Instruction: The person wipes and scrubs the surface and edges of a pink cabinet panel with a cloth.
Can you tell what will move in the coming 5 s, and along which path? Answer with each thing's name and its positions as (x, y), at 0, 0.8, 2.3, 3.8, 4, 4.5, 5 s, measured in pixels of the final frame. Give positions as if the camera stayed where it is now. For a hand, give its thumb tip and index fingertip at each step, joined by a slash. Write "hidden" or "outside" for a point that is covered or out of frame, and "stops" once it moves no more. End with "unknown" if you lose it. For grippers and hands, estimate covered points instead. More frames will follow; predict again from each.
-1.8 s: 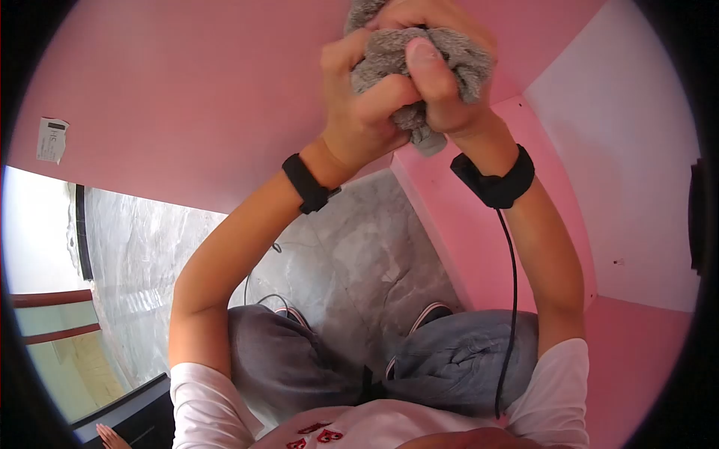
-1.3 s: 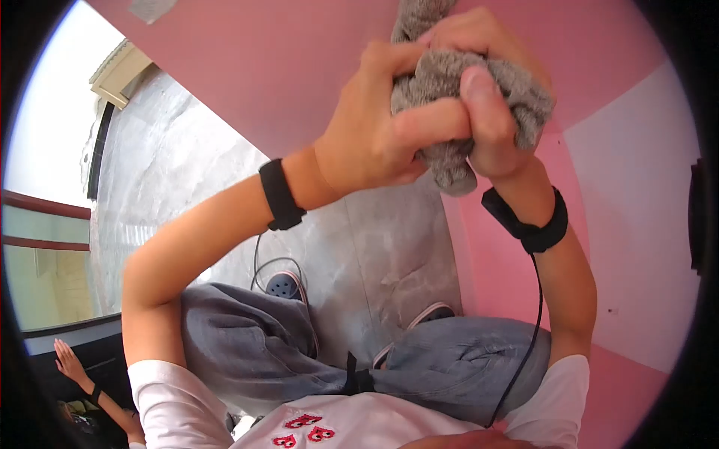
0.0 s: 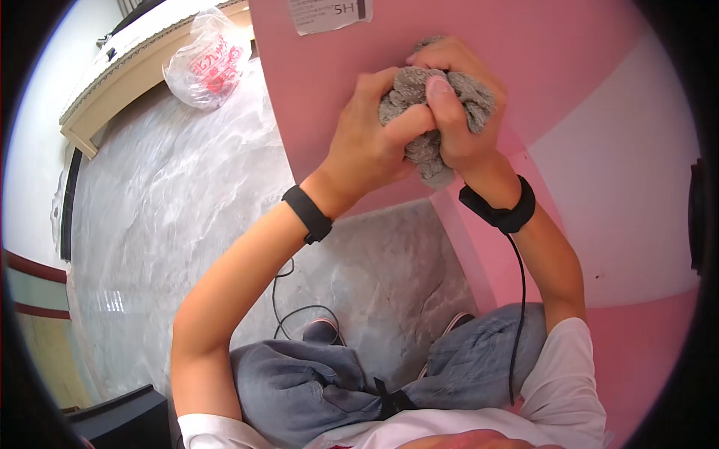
grey cloth: (429, 110) (472, 124) (497, 138) (500, 109) (539, 104) (536, 118) (532, 121)
left hand: (420, 132)/(438, 111) (455, 137)/(477, 129) (494, 155)/(509, 129) (477, 146)/(490, 122) (516, 137)/(537, 124) (511, 142)/(532, 137) (513, 149)/(535, 116)
right hand: (426, 78)/(424, 73) (478, 86)/(466, 84) (510, 105)/(498, 109) (523, 106)/(523, 96) (564, 101)/(555, 92) (561, 112)/(545, 103) (548, 92)/(539, 99)

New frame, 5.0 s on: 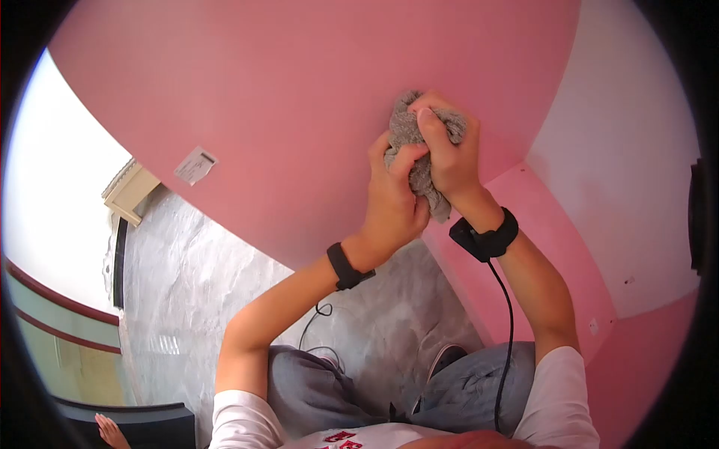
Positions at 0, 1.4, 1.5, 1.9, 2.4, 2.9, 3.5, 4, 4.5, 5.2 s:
grey cloth: (421, 146) (218, 226) (234, 220) (381, 162) (477, 158) (389, 185) (232, 237) (317, 193) (414, 159) (389, 223)
left hand: (426, 179)/(419, 141) (272, 253)/(221, 244) (283, 244)/(234, 236) (391, 205)/(385, 178) (471, 195)/(478, 154) (390, 245)/(363, 173) (241, 271)/(232, 232) (319, 231)/(297, 183) (333, 272)/(335, 234) (356, 270)/(374, 271)
right hand: (422, 108)/(418, 119) (205, 234)/(204, 226) (220, 225)/(220, 219) (367, 159)/(364, 151) (477, 128)/(471, 135) (394, 177)/(387, 167) (225, 260)/(220, 247) (313, 206)/(306, 196) (424, 143)/(416, 139) (399, 149)/(368, 175)

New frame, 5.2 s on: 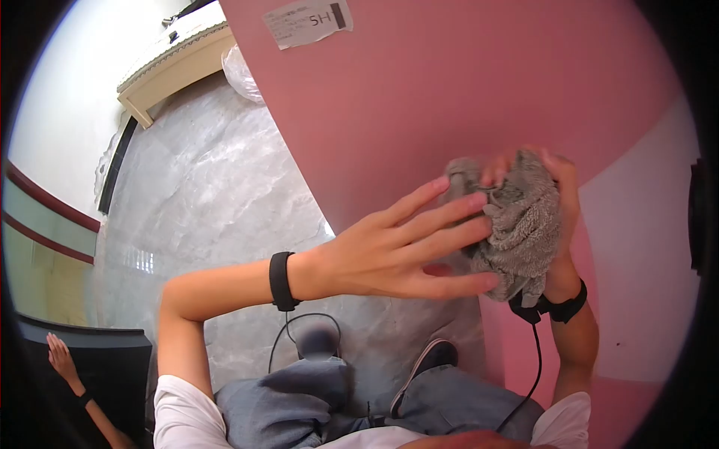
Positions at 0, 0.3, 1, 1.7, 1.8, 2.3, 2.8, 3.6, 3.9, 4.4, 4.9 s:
grey cloth: (515, 222) (481, 243) (307, 163) (460, 108) (498, 121) (553, 211) (538, 238) (330, 229) (312, 194) (422, 208) (409, 264)
left hand: (443, 260)/(487, 274) (461, 260)/(496, 293) (305, 191)/(332, 181) (454, 125)/(481, 116) (498, 141)/(519, 134) (545, 226)/(558, 224) (534, 266)/(552, 212) (339, 234)/(347, 218) (335, 204)/(337, 216) (426, 241)/(429, 154) (405, 289)/(439, 238)
right hand: (556, 148)/(515, 158) (469, 199)/(434, 199) (399, 236)/(373, 161) (501, 161)/(493, 118) (533, 159)/(522, 135) (576, 235)/(564, 231) (571, 220)/(534, 204) (344, 283)/(311, 188) (337, 273)/(317, 172) (446, 189)/(407, 171) (424, 239)/(386, 225)

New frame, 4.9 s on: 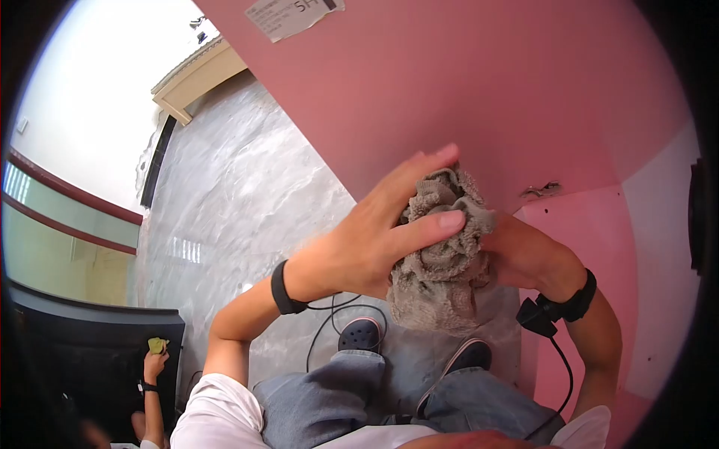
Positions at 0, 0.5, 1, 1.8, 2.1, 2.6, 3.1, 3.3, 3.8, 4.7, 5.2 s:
grey cloth: (440, 249) (327, 150) (333, 130) (369, 219) (371, 224) (343, 176) (361, 208) (342, 135) (386, 117) (398, 205) (399, 90)
left hand: (437, 277)/(470, 218) (367, 174)/(335, 109) (363, 132)/(355, 108) (371, 244)/(379, 213) (381, 241)/(381, 202) (354, 192)/(353, 159) (370, 227)/(371, 180) (380, 153)/(351, 80) (394, 117)/(391, 101) (393, 221)/(402, 185) (444, 100)/(429, 30)
right hand: (457, 222)/(417, 207) (408, 202)/(413, 103) (379, 193)/(356, 132) (400, 250)/(384, 212) (398, 256)/(376, 209) (386, 243)/(370, 184) (387, 249)/(363, 190) (392, 190)/(369, 131) (406, 166)/(401, 101) (403, 231)/(404, 180) (413, 141)/(418, 3)

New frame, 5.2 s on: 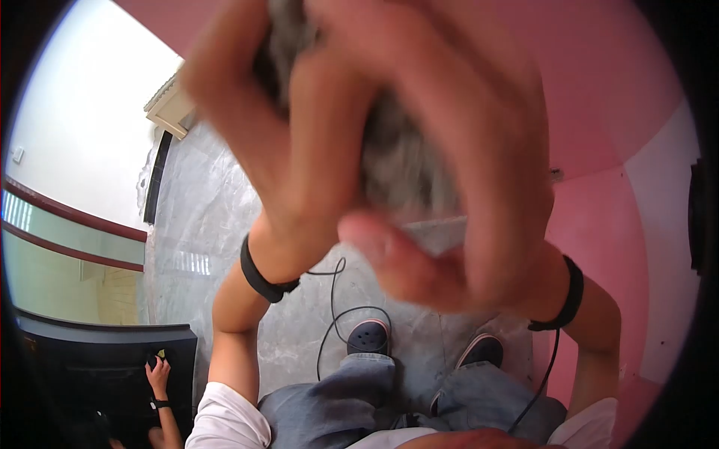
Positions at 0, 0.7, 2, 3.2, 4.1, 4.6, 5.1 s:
grey cloth: (365, 123) (405, 139) (450, 87) (528, 122) (471, 136) (463, 163) (461, 185)
left hand: (423, 120)/(398, 45) (410, 154)/(416, 152) (450, 108)/(465, 88) (504, 164)/(543, 118) (479, 161)/(487, 153) (476, 187)/(479, 182) (466, 214)/(471, 194)
right hand: (383, 182)/(369, 26) (411, 185)/(412, 129) (459, 143)/(457, 57) (538, 152)/(535, 64) (494, 173)/(477, 134) (479, 191)/(464, 165) (464, 199)/(459, 178)

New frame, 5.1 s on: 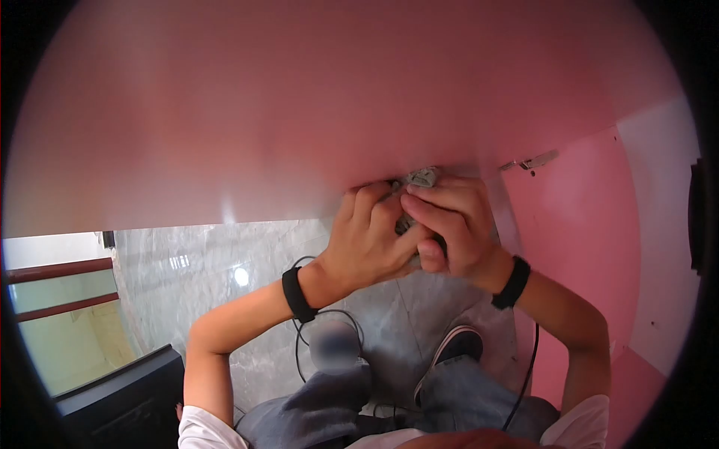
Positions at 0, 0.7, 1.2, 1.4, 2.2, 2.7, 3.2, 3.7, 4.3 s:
grey cloth: (413, 200) outside hidden (564, 190) hidden (641, 130) (588, 235) hidden (580, 157)
left hand: (425, 233)/(430, 209) (431, 408)/(524, 445) unknown

